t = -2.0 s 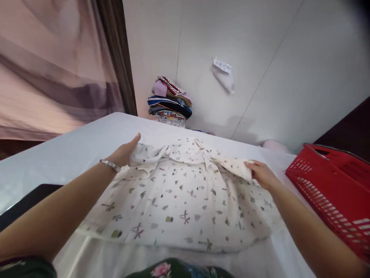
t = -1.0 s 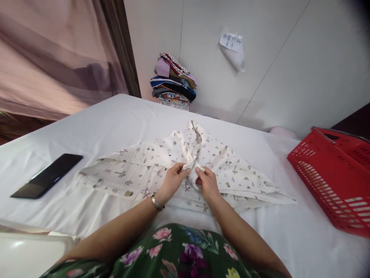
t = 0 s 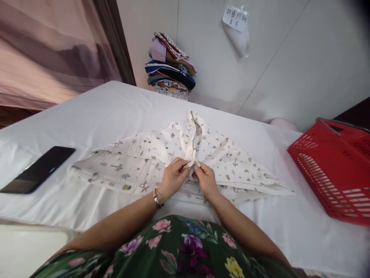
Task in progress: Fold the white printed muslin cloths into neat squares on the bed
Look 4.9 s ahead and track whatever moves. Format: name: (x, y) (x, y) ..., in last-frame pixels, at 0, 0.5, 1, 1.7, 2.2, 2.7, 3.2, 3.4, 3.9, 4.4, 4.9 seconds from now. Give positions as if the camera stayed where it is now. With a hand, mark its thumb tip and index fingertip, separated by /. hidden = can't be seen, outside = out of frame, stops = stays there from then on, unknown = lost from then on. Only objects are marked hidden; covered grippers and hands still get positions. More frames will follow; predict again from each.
right hand: (195, 167)/(190, 168) (194, 171)/(186, 163) (192, 171)/(186, 163) (191, 173)/(186, 164) (193, 169)/(189, 163) (190, 172)/(187, 165) (194, 168)/(189, 162) stops

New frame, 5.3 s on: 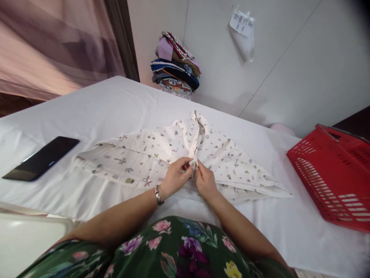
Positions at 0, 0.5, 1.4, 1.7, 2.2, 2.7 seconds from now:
right hand: (197, 168)/(193, 159) (195, 170)/(193, 158) (198, 168)/(192, 165) (194, 170)/(193, 163) (199, 168)/(194, 166) (197, 171)/(193, 168)

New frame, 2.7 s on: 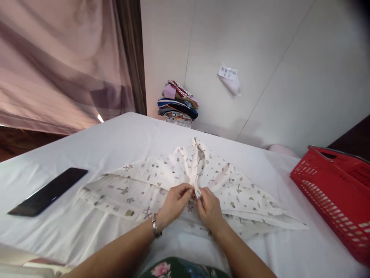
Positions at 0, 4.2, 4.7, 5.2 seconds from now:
white printed muslin cloth: (188, 182) hidden (221, 125) (219, 122)

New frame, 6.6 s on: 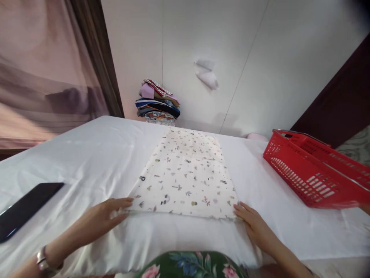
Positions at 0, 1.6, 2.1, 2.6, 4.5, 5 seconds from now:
white printed muslin cloth: (186, 171) (186, 165) (185, 170) (188, 164) (163, 171) (168, 170)
left hand: (127, 209)/(131, 201) (157, 178)/(160, 164) unknown
right hand: (244, 219)/(233, 212) (213, 139)/(212, 138) (219, 135)/(220, 135) (220, 140)/(221, 137) (224, 147)/(222, 146) (216, 148)/(218, 146)

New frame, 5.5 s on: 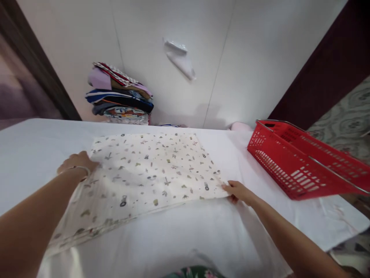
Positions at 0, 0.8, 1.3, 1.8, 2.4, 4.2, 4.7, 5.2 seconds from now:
white printed muslin cloth: (142, 174) (142, 171) (142, 166) (148, 164) (150, 172) (139, 176) (138, 178) (153, 186)
left hand: (100, 158)/(89, 153) (210, 162)/(207, 165) (210, 155)/(206, 153) (209, 153)/(207, 156) (127, 218)/(132, 204) unknown
right hand: (222, 184)/(226, 189) (222, 180)/(223, 186) (217, 174)/(215, 176) (218, 177)/(216, 170) (225, 190)/(224, 179) (236, 205)/(237, 207) (237, 209)/(233, 205) (235, 213)/(235, 205)

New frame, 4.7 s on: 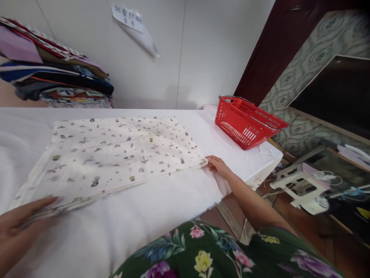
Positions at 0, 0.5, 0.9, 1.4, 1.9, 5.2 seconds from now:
white printed muslin cloth: (116, 153) (134, 155) (143, 157) stops

